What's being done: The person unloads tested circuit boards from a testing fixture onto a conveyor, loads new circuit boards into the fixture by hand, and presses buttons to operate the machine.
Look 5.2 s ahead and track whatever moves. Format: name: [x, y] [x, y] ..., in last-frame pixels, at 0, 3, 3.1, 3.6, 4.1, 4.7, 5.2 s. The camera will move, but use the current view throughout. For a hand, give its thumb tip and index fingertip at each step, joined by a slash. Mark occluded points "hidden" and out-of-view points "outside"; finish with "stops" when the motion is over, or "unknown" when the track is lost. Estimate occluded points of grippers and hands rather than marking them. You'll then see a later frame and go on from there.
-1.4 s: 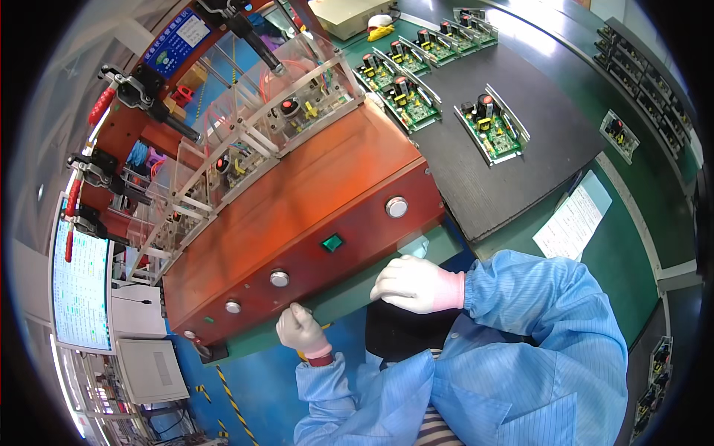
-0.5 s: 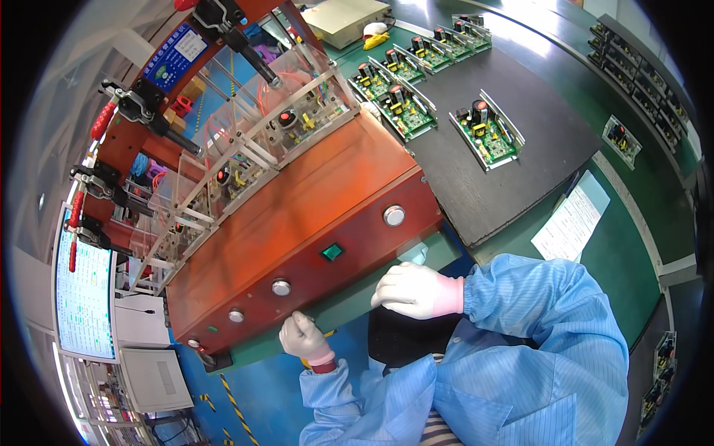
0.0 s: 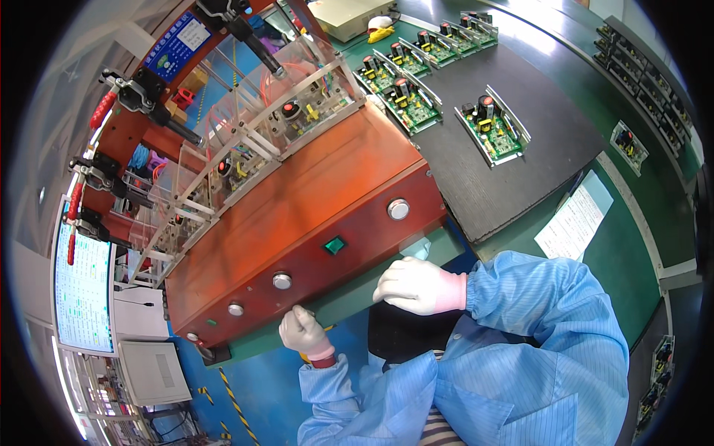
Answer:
left hand: [295, 308]/[308, 317] [297, 309]/[311, 317] [297, 309]/[309, 317] [308, 303]/[314, 314] stops

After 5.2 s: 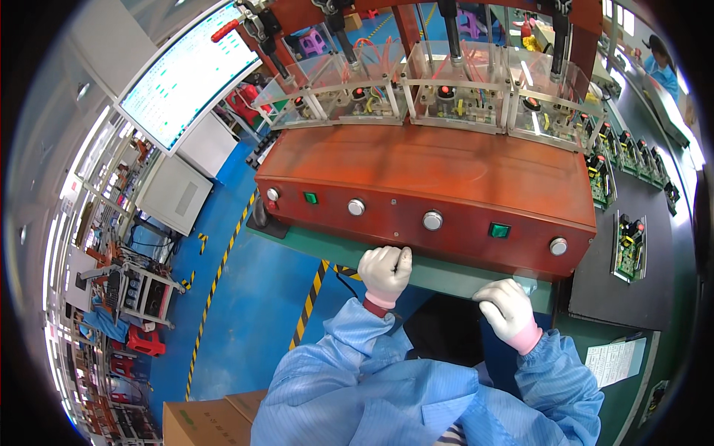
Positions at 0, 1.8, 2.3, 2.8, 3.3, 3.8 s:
left hand: [405, 249]/[401, 261] [388, 246]/[387, 262] stops

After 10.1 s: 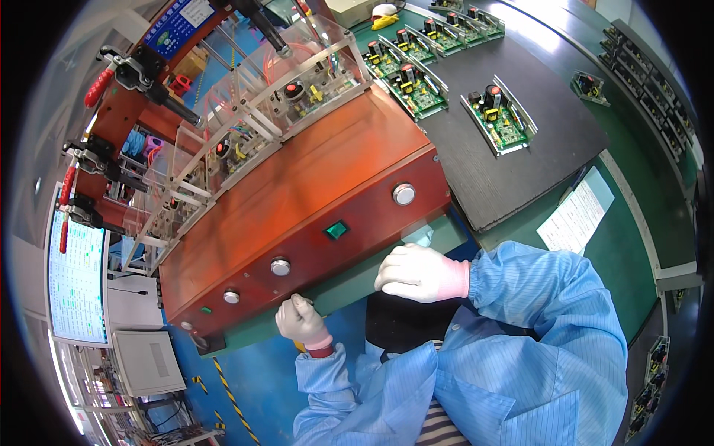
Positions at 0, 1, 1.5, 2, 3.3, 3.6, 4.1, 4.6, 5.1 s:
green circuit board with metal side rails: [307, 96] [307, 96] [307, 96] [307, 96] [307, 96] [307, 96] [307, 96] [307, 96] [330, 123]

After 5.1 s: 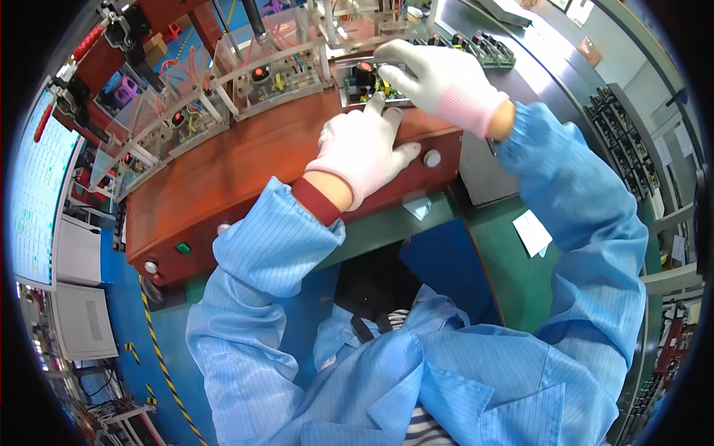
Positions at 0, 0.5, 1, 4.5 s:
green circuit board with metal side rails: [376, 85] [379, 93] [432, 98] [516, 79]
left hand: [410, 146]/[392, 123] [440, 229]/[423, 204] [507, 251]/[494, 230] [253, 252]/[285, 158]
right hand: [380, 67]/[381, 51] [329, 79]/[345, 70] [406, 77]/[424, 71] [513, 133]/[514, 133]

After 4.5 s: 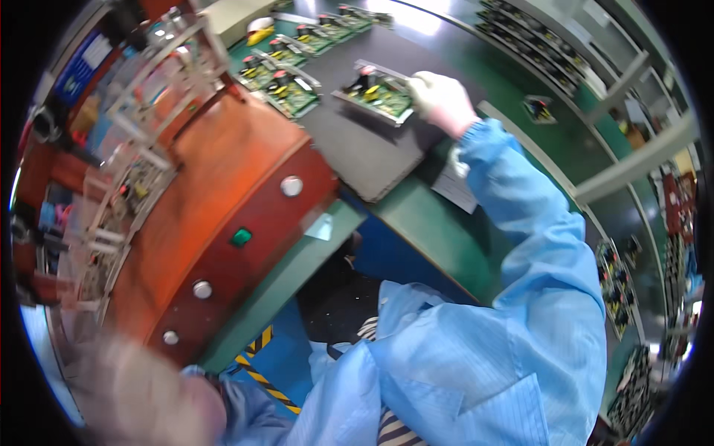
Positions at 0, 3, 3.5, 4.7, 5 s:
green circuit board with metal side rails: [377, 95] [200, 113] stops
clear acrylic fixture press with toggle clamp: [167, 72] hidden [183, 89] stops
left hand: [128, 391]/[100, 304] [276, 207]/[247, 163] [285, 276]/[282, 281] [274, 271]/[275, 283] [272, 277]/[273, 288]

